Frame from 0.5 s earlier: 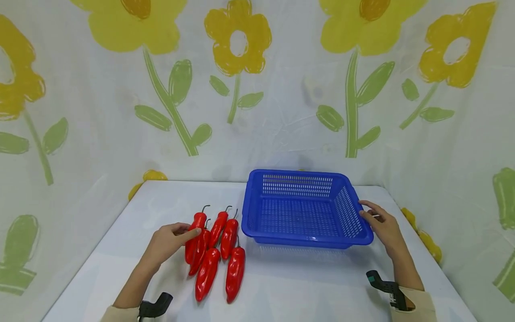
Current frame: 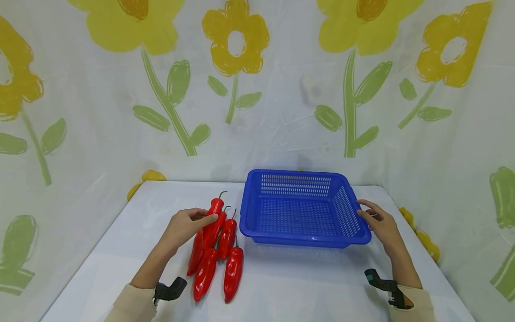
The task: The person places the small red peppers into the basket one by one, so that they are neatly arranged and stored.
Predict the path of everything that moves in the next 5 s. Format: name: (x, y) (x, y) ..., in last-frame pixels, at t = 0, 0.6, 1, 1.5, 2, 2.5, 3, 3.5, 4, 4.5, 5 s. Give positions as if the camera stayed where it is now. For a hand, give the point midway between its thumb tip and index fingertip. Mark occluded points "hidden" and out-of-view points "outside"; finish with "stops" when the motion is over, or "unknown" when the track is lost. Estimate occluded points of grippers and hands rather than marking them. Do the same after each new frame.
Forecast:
small red pepper: (211, 223) (233, 208) (246, 204) (266, 199) (284, 198) (298, 199) (313, 197) (321, 205) (326, 208) (327, 215) (329, 217)
left hand: (209, 218) (231, 205) (245, 199) (265, 194) (283, 193) (298, 195) (312, 193) (319, 199) (324, 204) (325, 210) (325, 211)

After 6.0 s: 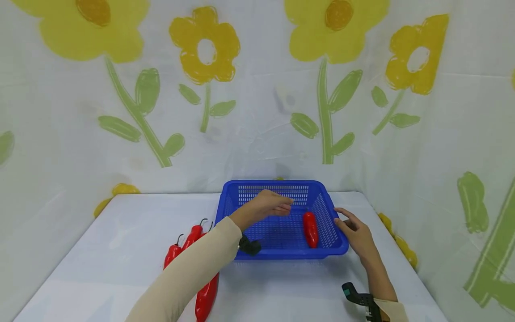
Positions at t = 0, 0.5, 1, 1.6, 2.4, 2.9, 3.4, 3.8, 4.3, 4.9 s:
small red pepper: (170, 262) (170, 262) (170, 262) (170, 262) (170, 262) (170, 262) (167, 272) (166, 272) (165, 260) (178, 243)
left hand: (290, 204) (267, 209) (237, 211) (193, 224) (162, 252) (163, 262) (168, 266) (166, 265) (162, 254) (175, 234)

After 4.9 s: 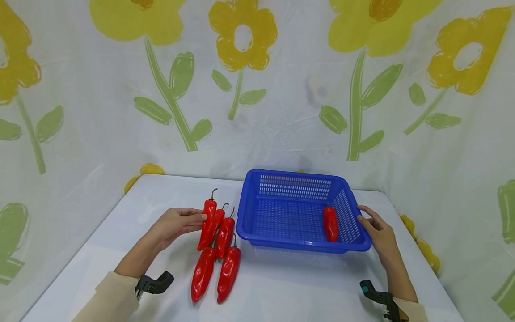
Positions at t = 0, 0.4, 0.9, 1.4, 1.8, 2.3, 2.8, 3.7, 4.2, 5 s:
small red pepper: (208, 224) (217, 216) (242, 208) (259, 201) (272, 199) (288, 203) (303, 207) (311, 210) (316, 215) (320, 221)
left hand: (201, 215) (213, 206) (236, 201) (255, 194) (268, 192) (285, 198) (301, 201) (310, 205) (315, 211) (317, 211)

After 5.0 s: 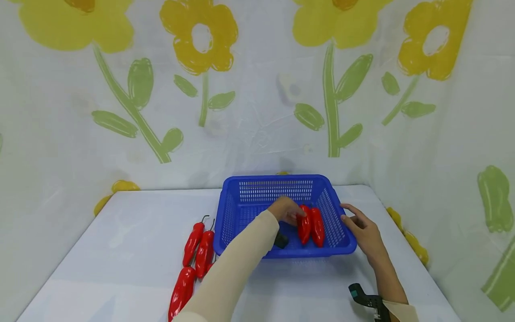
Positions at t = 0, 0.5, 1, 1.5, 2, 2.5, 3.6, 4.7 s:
left hand: (300, 215) (298, 206) (290, 206) (267, 204) (237, 206) (211, 211) (183, 233) (189, 241)

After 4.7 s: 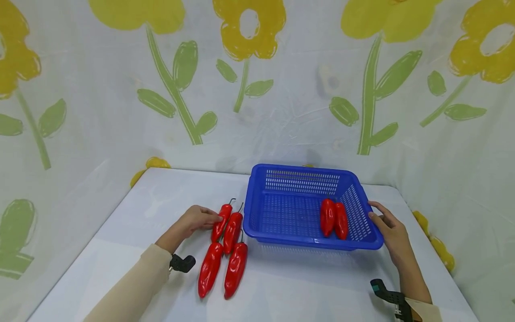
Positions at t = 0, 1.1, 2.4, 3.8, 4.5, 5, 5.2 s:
small red pepper: (220, 222) (220, 211) (239, 196) (281, 195) (305, 192) (305, 198) (307, 202)
left hand: (216, 219) (216, 208) (232, 192) (276, 190) (300, 188) (301, 194) (303, 198)

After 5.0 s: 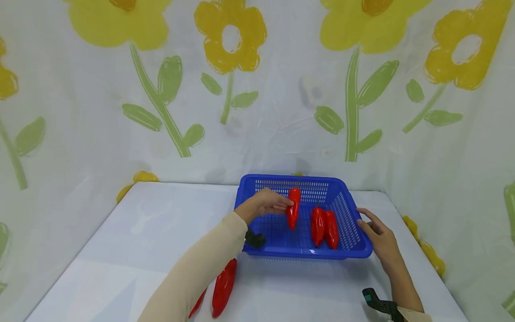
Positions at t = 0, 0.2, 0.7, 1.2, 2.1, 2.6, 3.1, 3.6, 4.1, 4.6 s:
small red pepper: (293, 207) (295, 212) (299, 217) (301, 221) stops
left hand: (290, 203) (292, 208) (296, 213) (298, 216) (299, 215) (297, 207) (293, 206) (283, 206) (266, 203) (242, 206)

